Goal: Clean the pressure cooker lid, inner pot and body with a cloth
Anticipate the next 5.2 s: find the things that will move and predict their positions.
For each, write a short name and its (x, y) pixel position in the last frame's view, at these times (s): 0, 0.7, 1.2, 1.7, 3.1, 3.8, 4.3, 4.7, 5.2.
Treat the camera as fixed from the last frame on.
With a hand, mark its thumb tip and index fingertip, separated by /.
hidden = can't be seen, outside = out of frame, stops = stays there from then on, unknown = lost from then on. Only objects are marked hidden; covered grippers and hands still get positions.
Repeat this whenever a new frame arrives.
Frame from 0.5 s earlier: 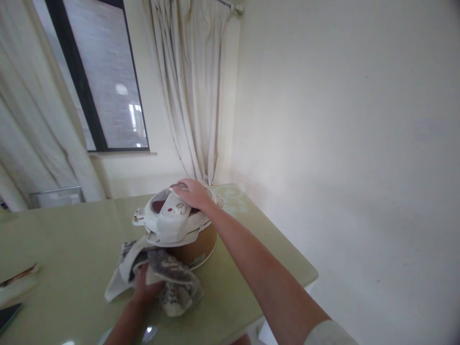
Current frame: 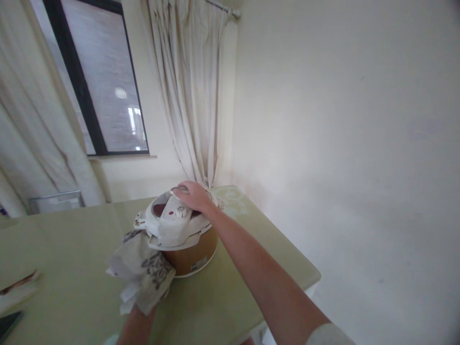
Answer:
beige and brown patterned cloth: hidden (187, 261) (165, 226) (176, 229) (243, 213) (205, 189) (220, 217) (219, 197) (190, 232)
right hand: (172, 190)/(176, 188) (172, 189)/(174, 188) (185, 178)/(177, 182) (195, 172)/(188, 178) (242, 208)/(237, 193) (204, 184)/(204, 186) (223, 209)/(223, 202) (213, 186)/(216, 189) (186, 246)/(191, 223)

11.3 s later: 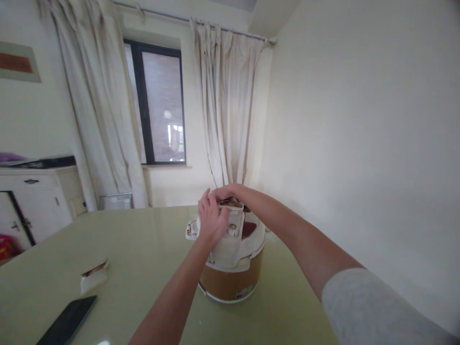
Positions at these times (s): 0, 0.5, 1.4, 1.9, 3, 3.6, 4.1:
beige and brown patterned cloth: hidden hidden (193, 211) (195, 219) (196, 222) (188, 230) (215, 228)
left hand: (222, 206)/(217, 189) (197, 199)/(196, 192) (196, 211)/(192, 209) (197, 215)/(193, 212) (200, 223)/(193, 215) (189, 219)/(189, 226) (228, 220)/(221, 222)

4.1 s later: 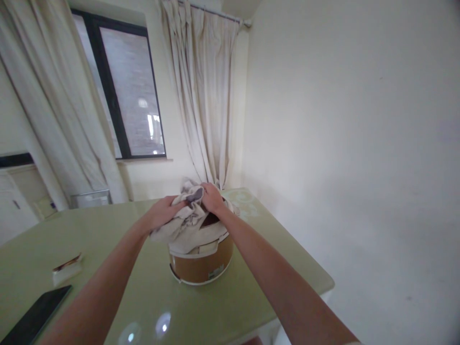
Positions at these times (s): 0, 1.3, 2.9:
beige and brown patterned cloth: (181, 213) (182, 219) (216, 270)
left hand: (192, 205)/(189, 207) (182, 217)/(181, 210) (216, 278)/(220, 264)

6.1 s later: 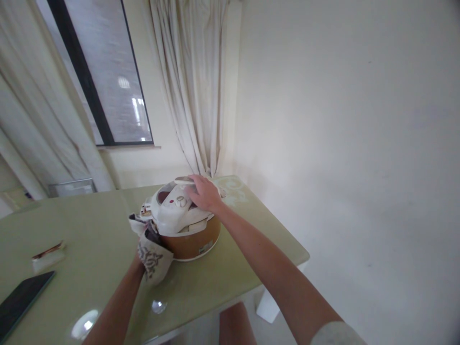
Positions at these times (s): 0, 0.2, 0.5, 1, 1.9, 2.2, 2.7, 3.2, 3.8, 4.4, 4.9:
beige and brown patterned cloth: hidden hidden (209, 284) (227, 294) (217, 258) (240, 223) (210, 191) (206, 181) (213, 211) (210, 190) (212, 201)
right hand: (186, 188)/(186, 177) (188, 185)/(186, 177) (201, 192)/(202, 200) (221, 339)/(230, 258) (214, 298)/(212, 250) (232, 229)/(251, 207) (204, 186)/(209, 181) (203, 183)/(205, 169) (202, 198)/(212, 187) (203, 177)/(211, 170) (204, 187)/(208, 175)

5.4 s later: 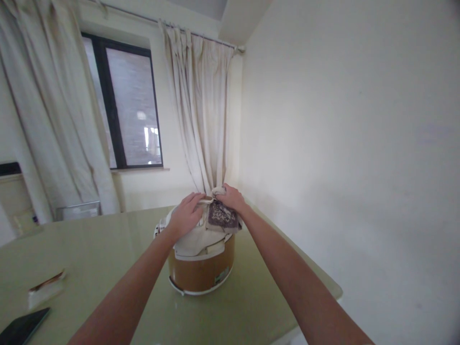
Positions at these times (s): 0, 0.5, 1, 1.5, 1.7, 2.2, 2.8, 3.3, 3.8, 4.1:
beige and brown patterned cloth: (222, 212) (225, 230) (218, 239) (223, 227) (225, 233) (218, 239) (219, 222) (244, 219) (243, 218) (242, 227)
left hand: (198, 207)/(205, 196) (199, 206)/(206, 195) (196, 200)/(205, 195) (200, 198)/(206, 196) (202, 199)/(207, 195) (199, 199)/(206, 195) (198, 201)/(205, 198) (212, 203)/(211, 209) (238, 234)/(245, 209) (227, 233)/(242, 219)
right hand: (216, 196)/(220, 189) (222, 215)/(224, 198) (219, 224)/(222, 203) (219, 217)/(222, 201) (224, 215)/(223, 201) (214, 230)/(214, 209) (212, 213)/(225, 195) (242, 205)/(247, 195) (255, 202)/(231, 204) (242, 210)/(245, 194)

